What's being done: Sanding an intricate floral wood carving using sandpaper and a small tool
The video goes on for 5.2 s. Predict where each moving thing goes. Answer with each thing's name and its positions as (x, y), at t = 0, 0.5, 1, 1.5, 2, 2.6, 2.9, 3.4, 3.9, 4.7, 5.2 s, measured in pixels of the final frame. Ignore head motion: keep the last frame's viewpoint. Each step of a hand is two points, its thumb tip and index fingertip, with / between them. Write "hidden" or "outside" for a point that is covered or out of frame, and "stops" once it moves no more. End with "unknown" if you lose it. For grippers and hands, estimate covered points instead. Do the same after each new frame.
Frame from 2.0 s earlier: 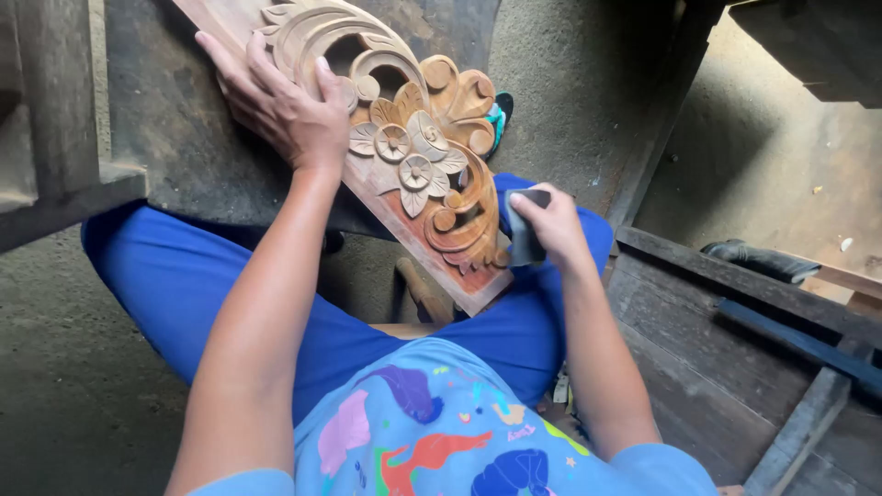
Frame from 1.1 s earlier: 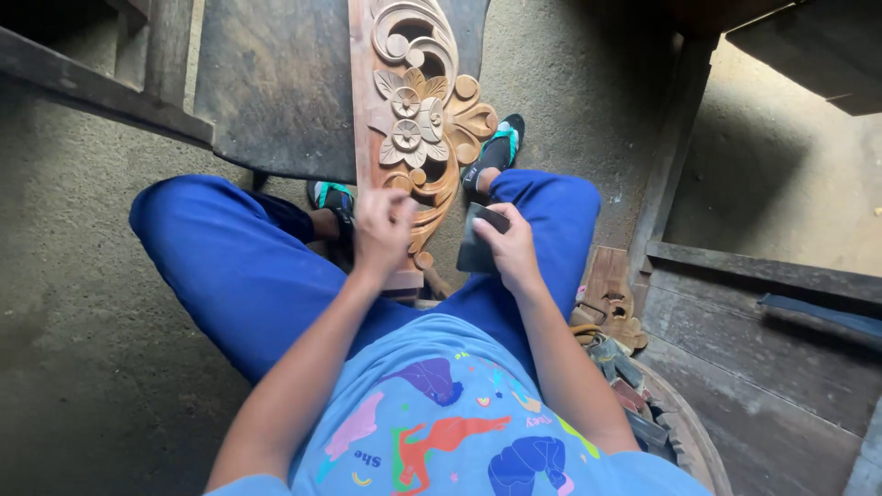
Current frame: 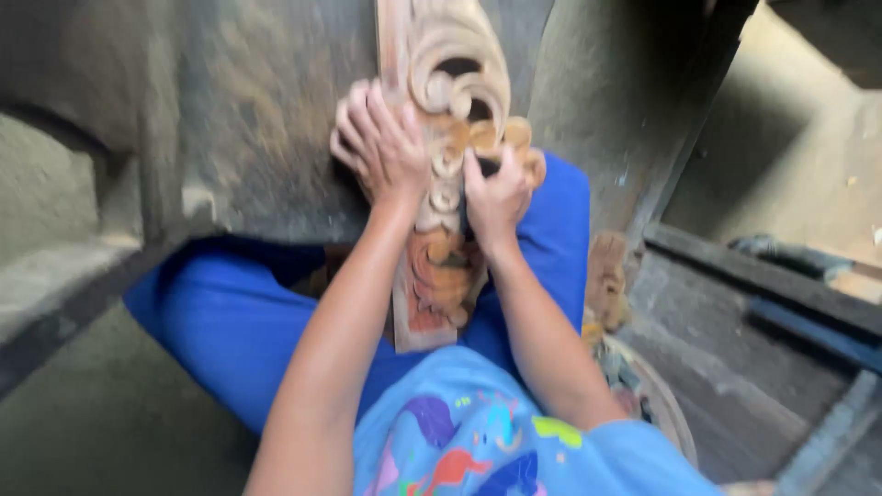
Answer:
dark gray folded sandpaper: (482, 172) (469, 149) (472, 149) (476, 168) (472, 159) (477, 163) (477, 151) (493, 235) (422, 249) hidden hidden
left hand: (406, 106)/(373, 84) (408, 109)/(377, 85) (408, 107)/(376, 82) (408, 109)/(377, 85) (408, 108)/(377, 84) (409, 110)/(379, 86) (411, 110)/(379, 85) (405, 111)/(382, 87) (420, 225)/(411, 216) (440, 184)/(428, 186) (440, 190)/(431, 192)
right hand: (470, 154)/(484, 158) (451, 146)/(471, 147) (462, 156)/(478, 147) (456, 153)/(472, 155) (476, 154)/(483, 152) (456, 151)/(476, 161) (457, 142)/(472, 149) (482, 223)/(492, 213) (427, 291)/(421, 249) (502, 110)/(527, 85) (505, 112)/(528, 86)

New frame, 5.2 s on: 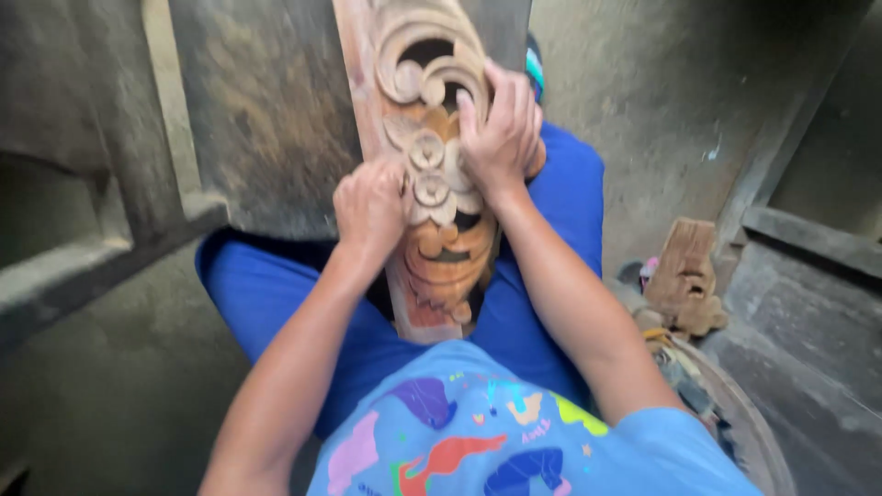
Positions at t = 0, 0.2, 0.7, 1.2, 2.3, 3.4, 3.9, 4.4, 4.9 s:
carved floral wooden panel: (429, 169) (429, 170) (426, 174) (418, 175) (394, 181) (392, 185) (392, 186) (398, 184) (406, 179)
dark gray folded sandpaper: hidden hidden (421, 249) (469, 199) (452, 174) (453, 167) (460, 151) (479, 151) (482, 127)
left hand: (410, 184)/(397, 187) (407, 193)/(388, 206) (409, 225)/(431, 220) (419, 193)/(419, 192) (365, 162)/(371, 157) (362, 168)/(369, 161) (361, 170)/(368, 163) (368, 168)/(374, 162) (375, 163)/(380, 159)
right hand: (462, 98)/(487, 67) (464, 100)/(484, 69) (419, 285)/(421, 234) (453, 182)/(459, 175) (446, 172)/(452, 168) (430, 180)/(420, 176) (423, 182)/(422, 181) (428, 194)/(436, 190) (432, 175)/(434, 172)

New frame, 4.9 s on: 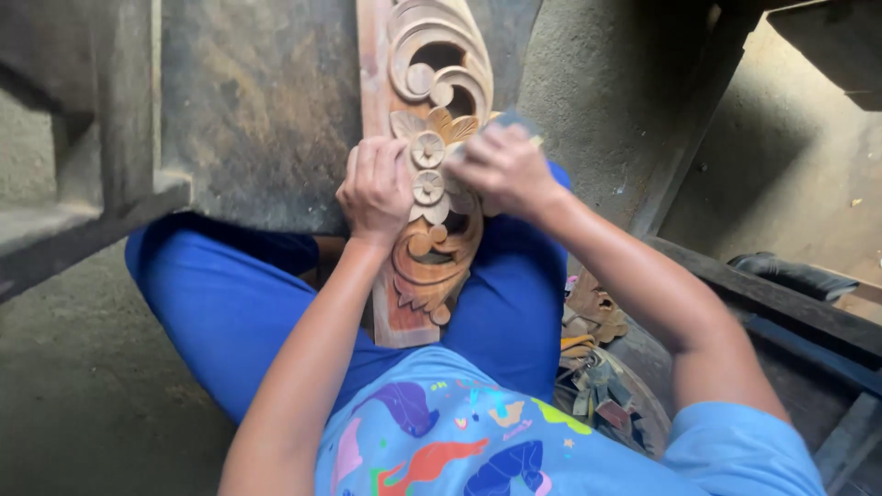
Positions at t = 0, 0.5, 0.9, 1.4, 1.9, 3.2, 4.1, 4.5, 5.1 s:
dark gray folded sandpaper: (507, 127) (462, 172) (457, 170) (451, 165) (481, 197) (405, 236) (418, 157) (398, 152) (376, 138)
left hand: (400, 148)/(404, 144) (397, 141)/(403, 133) (389, 149)/(396, 139) (383, 154)/(392, 146) (379, 154)/(389, 146) (419, 239)/(399, 215) (439, 143)/(444, 144) (420, 142)/(421, 140) (397, 140)/(385, 130)
right hand: (452, 167)/(452, 165) (465, 166)/(455, 156) (447, 179)/(450, 165) (451, 179)/(464, 171) (444, 174)/(451, 159) (431, 259)/(430, 224) (505, 137)/(522, 114) (503, 138)/(519, 116) (503, 138)/(518, 119)

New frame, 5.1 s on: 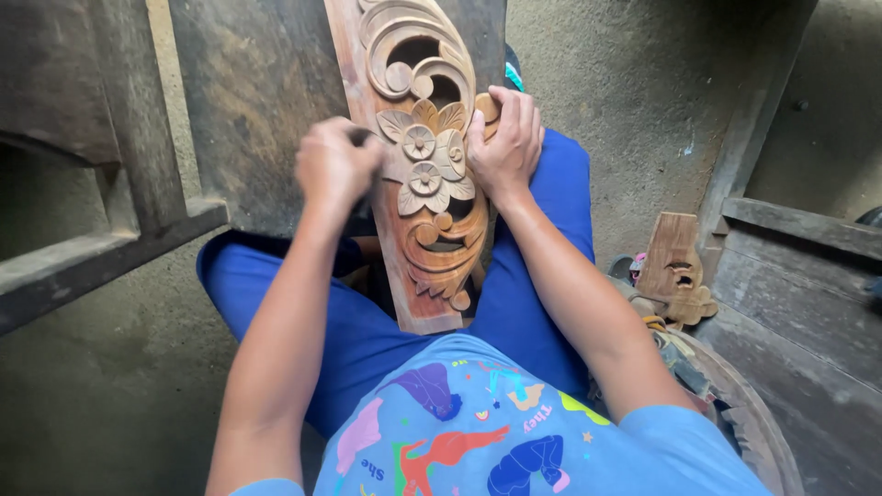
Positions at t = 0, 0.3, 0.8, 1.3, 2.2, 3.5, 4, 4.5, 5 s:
carved floral wooden panel: (422, 160) (422, 159) (421, 161) (423, 160) (425, 139) (401, 137) stops
dark gray folded sandpaper: (360, 141) (365, 108) (380, 215) (525, 235) (552, 231) (397, 151) (391, 163) (402, 169) (407, 154)
left hand: (377, 139)/(370, 132) (376, 111)/(371, 113) (372, 206)/(366, 188) (413, 267)/(372, 248) (330, 192)/(318, 173) (327, 131)/(314, 116) stops
right hand: (479, 117)/(492, 96) (480, 118)/(492, 93) (477, 122)/(498, 96) (541, 215)/(541, 211) (552, 209)/(554, 197) (376, 150)/(407, 154) (376, 137)/(407, 151) (381, 149)/(412, 156) (389, 134)/(413, 136)

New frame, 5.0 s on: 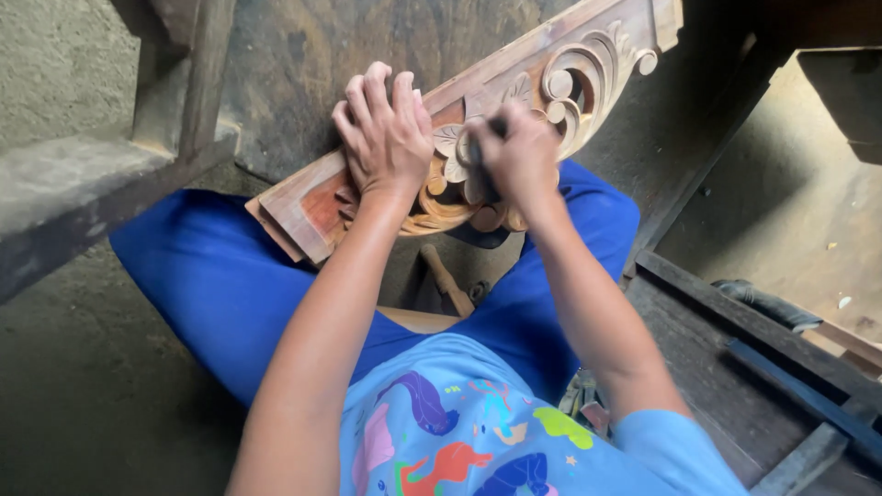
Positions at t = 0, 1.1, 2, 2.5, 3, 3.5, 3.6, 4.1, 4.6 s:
carved floral wooden panel: (489, 131) (481, 139) (497, 139) (513, 138) (514, 140) (519, 141) (517, 137) stops
dark gray folded sandpaper: (482, 149) (485, 74) (568, 159) (604, 197) (571, 215) (551, 136) (542, 154) stops
left hand: (413, 98)/(406, 80) (398, 95)/(398, 82) (406, 96)/(408, 85) (502, 163)/(500, 130) (512, 169)/(505, 130) (495, 120)/(485, 97) (487, 113)/(479, 82) stops
right hand: (471, 121)/(497, 132) (444, 156)/(447, 146) (518, 77)/(538, 68) (602, 169)/(609, 177) (578, 191)/(582, 190) (543, 120)/(558, 120) (537, 136)/(552, 141) (540, 116)/(555, 117) (540, 116)/(553, 123)

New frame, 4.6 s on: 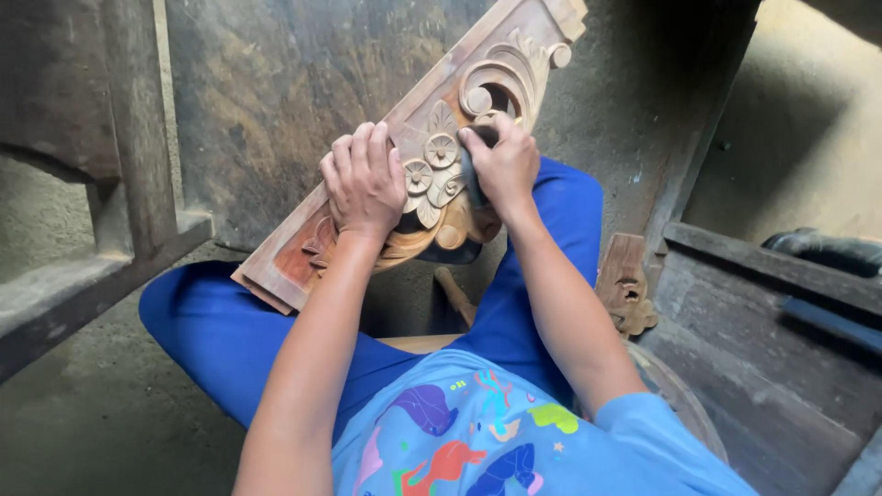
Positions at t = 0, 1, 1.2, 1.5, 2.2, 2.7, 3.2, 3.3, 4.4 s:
carved floral wooden panel: (429, 163) (428, 165) (430, 166) (429, 166) (426, 165) (432, 165) (443, 172) (448, 169) (421, 180)
dark gray folded sandpaper: (475, 161) (479, 176) (488, 165) (488, 164) (470, 159) (487, 174) (534, 218) (533, 216) (504, 198)
left hand: (395, 151)/(382, 124) (393, 154)/(382, 128) (396, 154)/(383, 128) (394, 155)/(380, 130) (391, 156)/(380, 130) (396, 151)/(384, 127) (398, 162)/(377, 156) (409, 166)/(386, 155) (373, 205)/(348, 221)
right hand: (464, 134)/(481, 137) (468, 165)/(485, 165) (480, 176)/(491, 165) (484, 170)/(490, 159) (469, 167)/(481, 158) (483, 179)/(485, 167) (526, 190)/(526, 182) (521, 190)/(525, 182) (506, 164)/(510, 153)

